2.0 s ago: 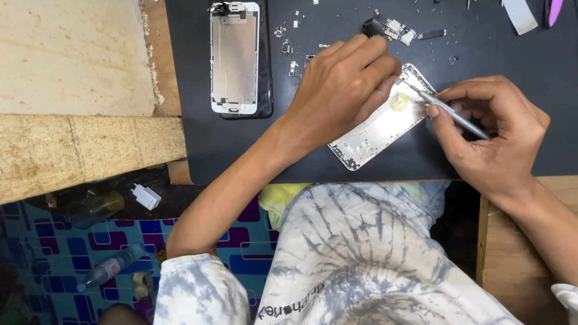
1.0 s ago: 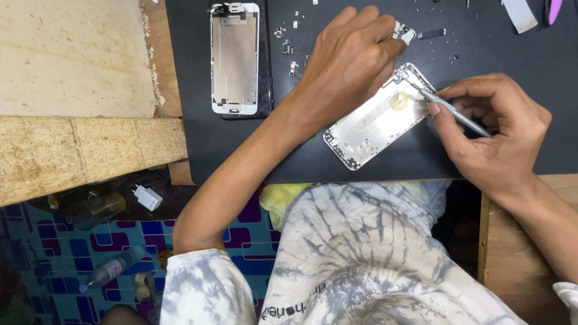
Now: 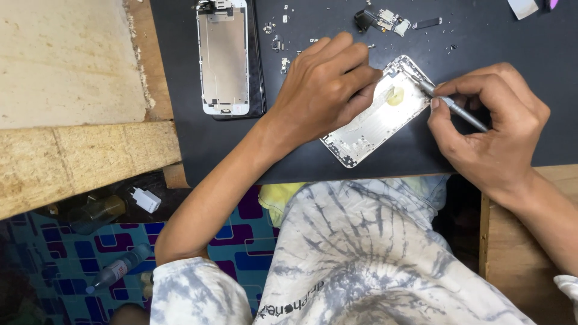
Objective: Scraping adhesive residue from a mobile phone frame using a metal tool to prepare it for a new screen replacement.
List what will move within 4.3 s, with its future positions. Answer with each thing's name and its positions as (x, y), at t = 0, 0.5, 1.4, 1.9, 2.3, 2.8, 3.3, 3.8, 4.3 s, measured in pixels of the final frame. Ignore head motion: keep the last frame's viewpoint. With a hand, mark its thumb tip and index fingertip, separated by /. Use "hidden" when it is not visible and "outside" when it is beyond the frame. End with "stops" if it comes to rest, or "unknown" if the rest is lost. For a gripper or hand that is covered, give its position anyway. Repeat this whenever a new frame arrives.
left hand: (377, 68)/(360, 80) (377, 69)/(368, 78) (375, 73)/(371, 77) (376, 73)/(370, 77) (378, 73)/(369, 78) (376, 73)/(373, 73) stops
right hand: (440, 92)/(446, 97) (439, 91)/(446, 96) (427, 87)/(442, 89) (428, 86)/(440, 97) (432, 84)/(440, 93) (426, 86)/(444, 87) (430, 86)/(446, 91) (432, 86)/(446, 88) (435, 84)/(447, 92)

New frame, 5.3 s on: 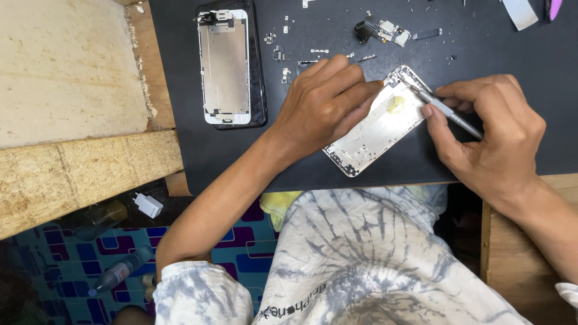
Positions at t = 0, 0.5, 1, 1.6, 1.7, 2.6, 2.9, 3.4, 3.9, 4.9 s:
right hand: (431, 98)/(444, 95) (436, 97)/(446, 103) (432, 97)/(453, 96) (434, 96)/(453, 90) (438, 95)/(452, 90) (440, 96)/(457, 94) (440, 96)/(457, 98) (440, 96)/(457, 97) (443, 96)/(459, 101) (440, 94)/(454, 95)

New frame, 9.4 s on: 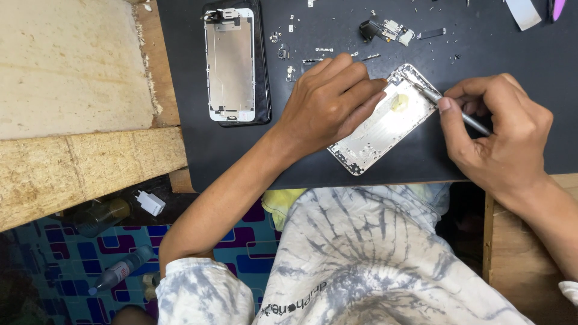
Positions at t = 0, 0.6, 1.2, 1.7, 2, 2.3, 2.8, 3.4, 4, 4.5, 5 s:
left hand: (384, 90)/(381, 83) (384, 90)/(379, 83) (390, 99)/(379, 84) (390, 100)/(384, 86) (391, 99)/(384, 87) (391, 100)/(384, 88) (390, 99)/(384, 89) (391, 98)/(381, 83) (391, 93)/(386, 83) (393, 99)/(382, 80) (391, 90)/(381, 80)

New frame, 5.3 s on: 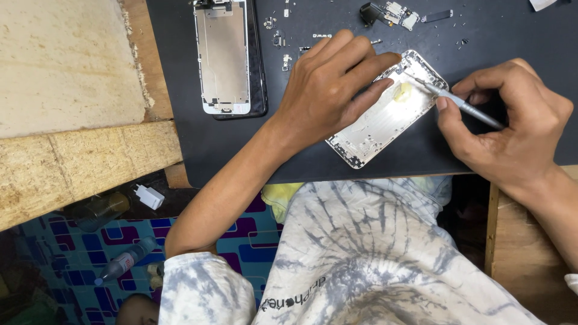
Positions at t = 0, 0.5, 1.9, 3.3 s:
silver precision screwdriver: (456, 101) (453, 103) (472, 85) (493, 65)
small silver metal bracket: (401, 70) (400, 76) hidden (348, 44)
left hand: (392, 73)/(394, 61) (396, 68)/(392, 64) (401, 33)/(411, 35) (375, 92)/(368, 87)
right hand: (445, 89)/(467, 93) (444, 91)/(468, 94) (466, 74)/(486, 73) (497, 59)/(507, 54)

